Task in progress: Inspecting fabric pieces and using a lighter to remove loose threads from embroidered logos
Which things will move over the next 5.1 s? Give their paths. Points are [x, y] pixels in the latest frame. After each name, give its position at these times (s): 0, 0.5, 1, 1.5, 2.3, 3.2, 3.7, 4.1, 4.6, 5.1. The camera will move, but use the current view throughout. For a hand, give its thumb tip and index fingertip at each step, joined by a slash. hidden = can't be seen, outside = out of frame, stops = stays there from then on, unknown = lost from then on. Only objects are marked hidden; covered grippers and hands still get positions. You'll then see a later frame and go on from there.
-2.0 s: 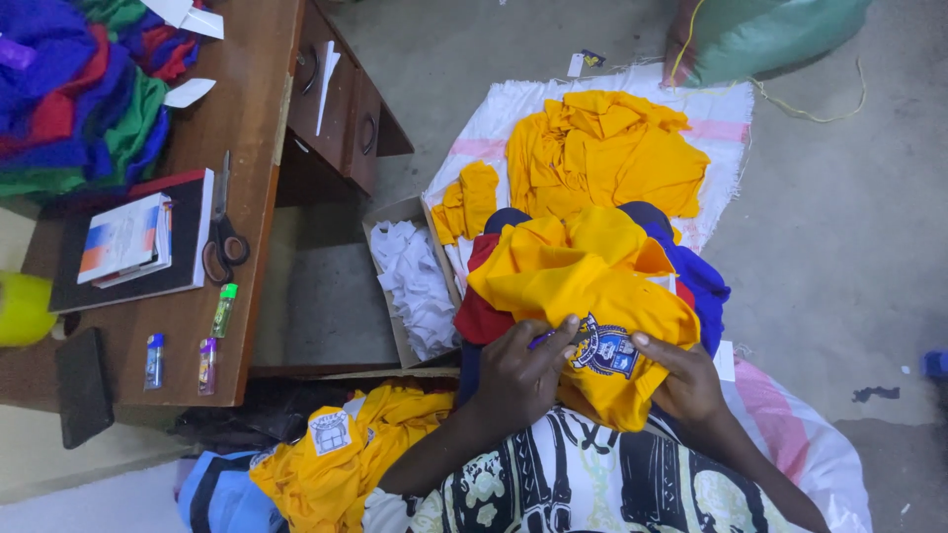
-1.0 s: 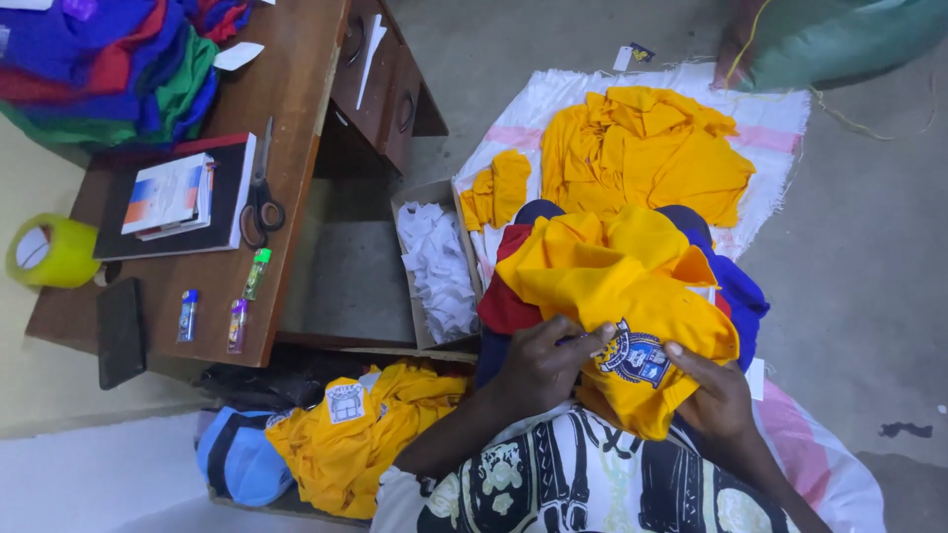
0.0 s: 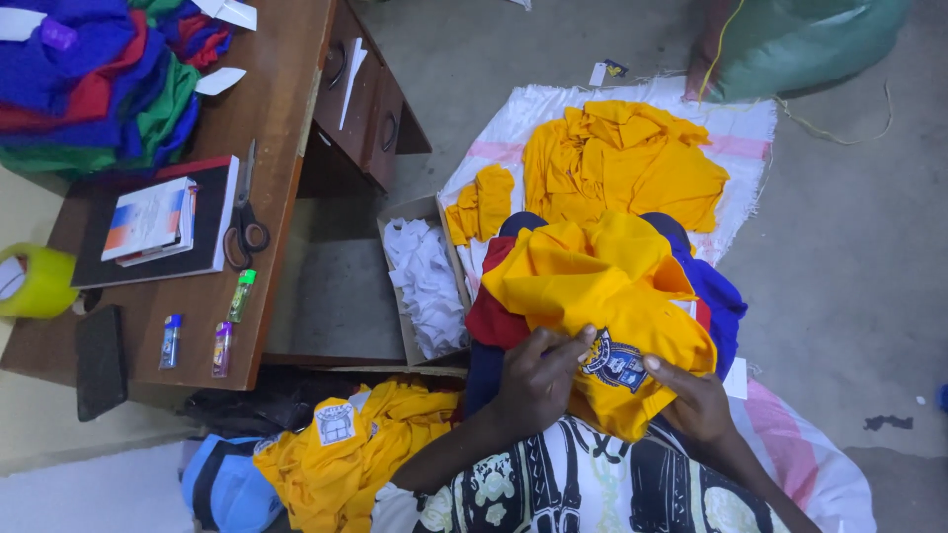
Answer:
left hand: [576, 356]/[589, 328] [579, 349]/[585, 322] [581, 352]/[588, 326] [588, 364]/[599, 347] [578, 358]/[593, 337] [580, 357]/[599, 335] [586, 351]/[590, 325] [584, 352]/[593, 326] [582, 358]/[597, 334] [574, 355]/[590, 340]
right hand: [655, 367]/[645, 348] [645, 392]/[644, 360] [662, 359]/[642, 328] [665, 353]/[646, 318] [672, 363]/[654, 333] [677, 359]/[662, 340] [651, 384]/[646, 357] [663, 360]/[651, 331] stops

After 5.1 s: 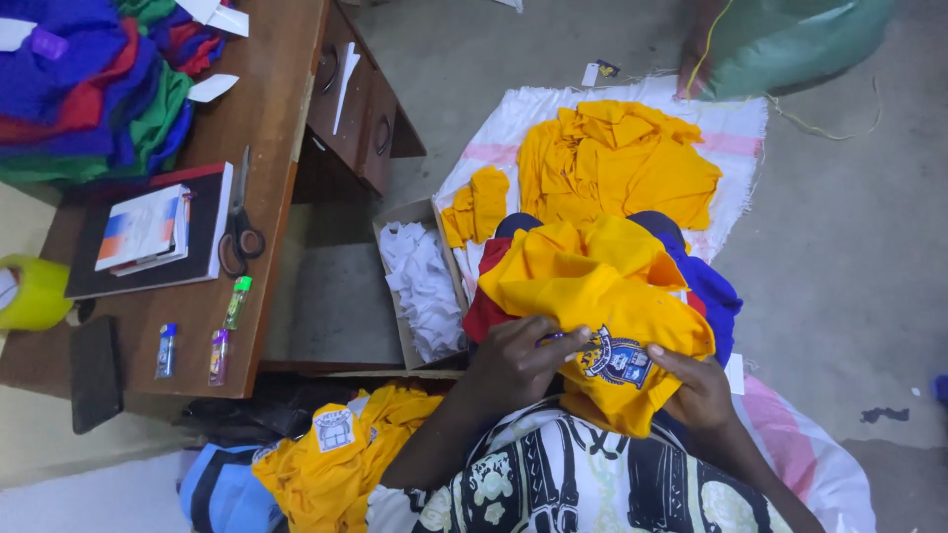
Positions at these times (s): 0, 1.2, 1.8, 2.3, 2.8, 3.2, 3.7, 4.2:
right hand: [659, 355]/[641, 322] [648, 356]/[633, 327] [638, 381]/[637, 350] [659, 357]/[643, 326] [655, 357]/[640, 328] [631, 379]/[632, 350] [656, 341]/[641, 320] [630, 371]/[640, 335]

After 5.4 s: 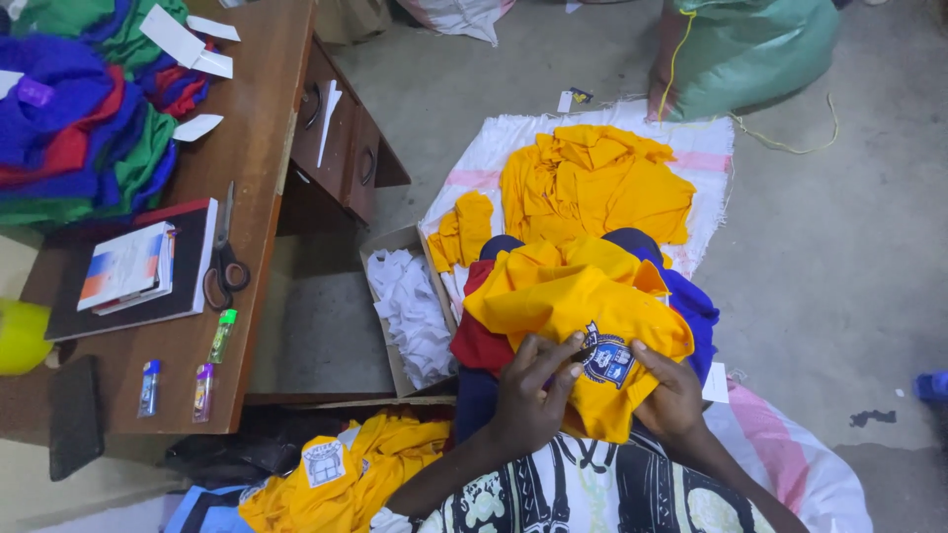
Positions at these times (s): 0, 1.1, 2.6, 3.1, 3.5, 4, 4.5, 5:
small purple thread snips: [558, 366] [552, 356] [559, 354] [557, 354] [556, 347] [488, 319] [556, 352] [545, 360]
left hand: [575, 368]/[580, 336] [561, 361]/[578, 348] [573, 369]/[586, 355] [572, 363]/[583, 349] [570, 351]/[574, 321] [496, 310]/[481, 271] [565, 351]/[576, 310] [567, 372]/[569, 338]
right hand: [641, 344]/[619, 327] [636, 353]/[625, 322] [635, 346]/[627, 321] [636, 346]/[627, 320] [637, 336]/[613, 321] [651, 328]/[619, 318] [622, 363]/[615, 334] [626, 358]/[621, 321]

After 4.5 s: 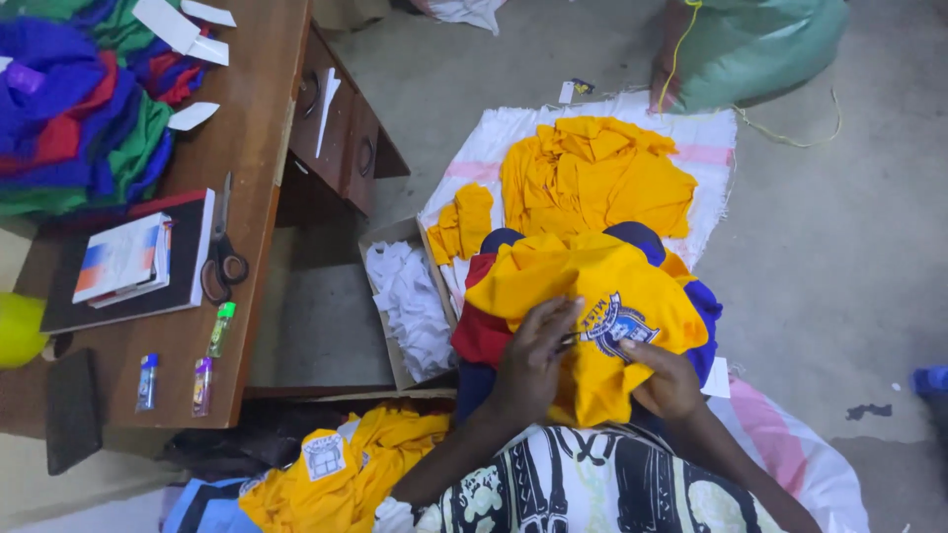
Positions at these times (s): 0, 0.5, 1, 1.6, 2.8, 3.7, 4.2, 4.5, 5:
yellow shirt with embroidered blue crest: [592, 314] [596, 313] [596, 315] [598, 314] [591, 311] [584, 314] [585, 313] [571, 311] [575, 302]
small purple thread snips: [560, 341] [549, 348] [550, 350] [557, 346] [558, 350] [556, 353] [558, 354] [573, 434] [559, 388]
left hand: [568, 340]/[581, 298] [570, 361]/[573, 326] [570, 363]/[575, 334] [563, 350]/[571, 328] [578, 365]/[585, 335] [569, 357]/[578, 346] [575, 358]/[581, 328] [590, 445]/[616, 442] [576, 379]/[621, 354]
right hand: [626, 352]/[619, 323] [630, 347]/[626, 311] [631, 345]/[625, 311] [628, 359]/[623, 327] [613, 345]/[616, 319] [605, 349]/[607, 320] [618, 345]/[611, 318] [641, 318]/[598, 313] [642, 319]/[593, 317]

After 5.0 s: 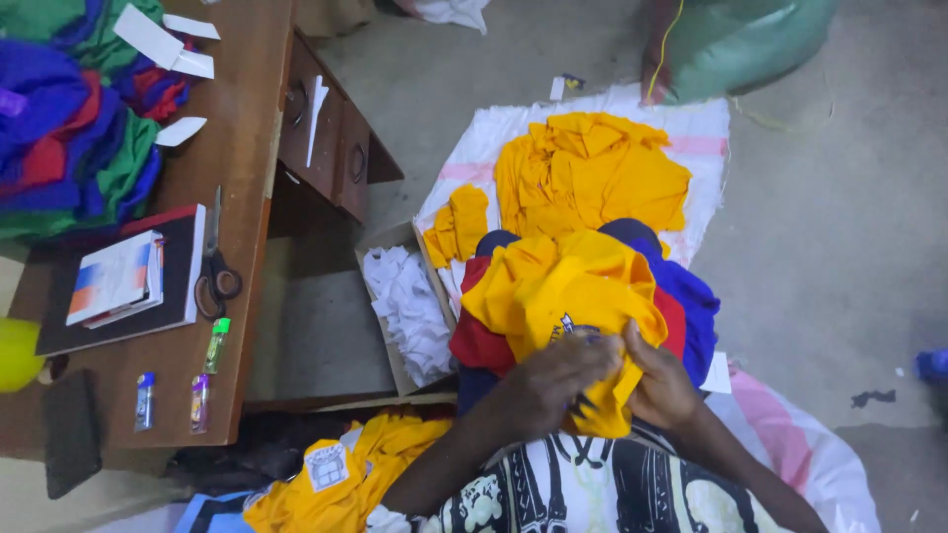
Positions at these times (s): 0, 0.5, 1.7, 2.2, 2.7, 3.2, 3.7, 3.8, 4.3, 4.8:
small purple thread snips: [556, 396] [542, 356] [544, 349] [543, 353] [546, 348] [540, 350] [555, 377] [557, 372] [559, 373] [559, 364]
left hand: [573, 386]/[617, 360] [569, 356]/[544, 302] [561, 356]/[555, 323] [558, 353]/[553, 326] [564, 348]/[556, 323] [565, 345]/[559, 323] [576, 380]/[568, 344] [575, 376]/[569, 345] [570, 378]/[573, 347] [568, 370]/[564, 335]
right hand: [637, 324]/[589, 323] [647, 328]/[606, 319] [644, 341]/[603, 327] [646, 338]/[600, 326] [644, 335]/[598, 328] [645, 337]/[604, 325] [658, 323]/[622, 315] [663, 321]/[630, 316] [665, 328]/[633, 318] [657, 335]/[625, 318]

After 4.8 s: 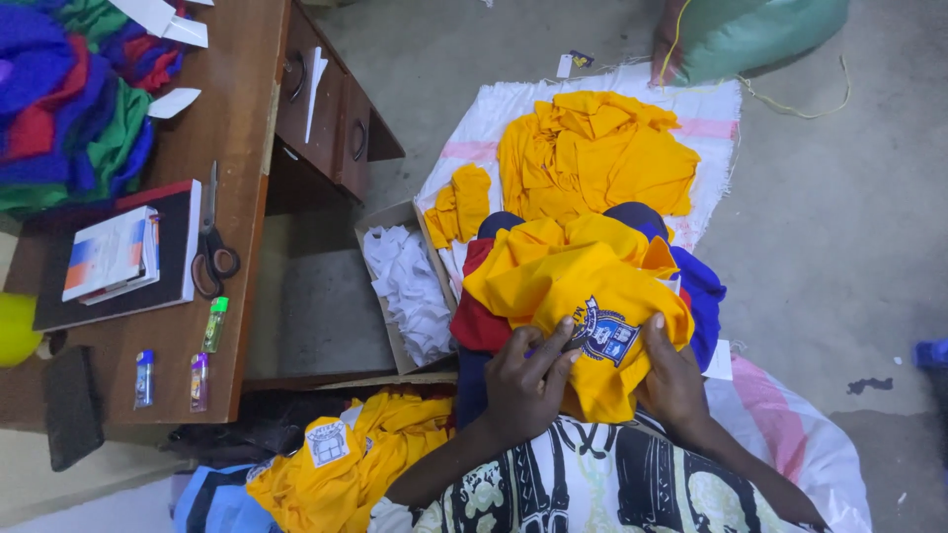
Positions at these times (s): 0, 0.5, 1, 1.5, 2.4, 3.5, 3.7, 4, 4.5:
yellow shirt with embroidered blue crest: [584, 303] [584, 306] [578, 304] [578, 302] [566, 301] stops
small purple thread snips: [560, 348] [558, 348] [566, 357] [565, 354] [569, 348] [561, 335] [562, 341] [565, 340] [549, 325]
left hand: [569, 354]/[566, 319] [565, 352]/[565, 320] [583, 363]/[579, 331] [583, 360]/[581, 326] [568, 365]/[586, 349] [567, 354]/[578, 349] [574, 362]/[583, 354] [578, 360]/[589, 356] [556, 333]/[566, 314]
right hand: [662, 318]/[629, 301] [662, 320]/[632, 309] [637, 317]/[620, 307] [638, 313]/[623, 301] [606, 312]/[600, 327] [601, 316]/[593, 330] [599, 322]/[593, 332] [600, 322]/[597, 335] [617, 317]/[602, 328]

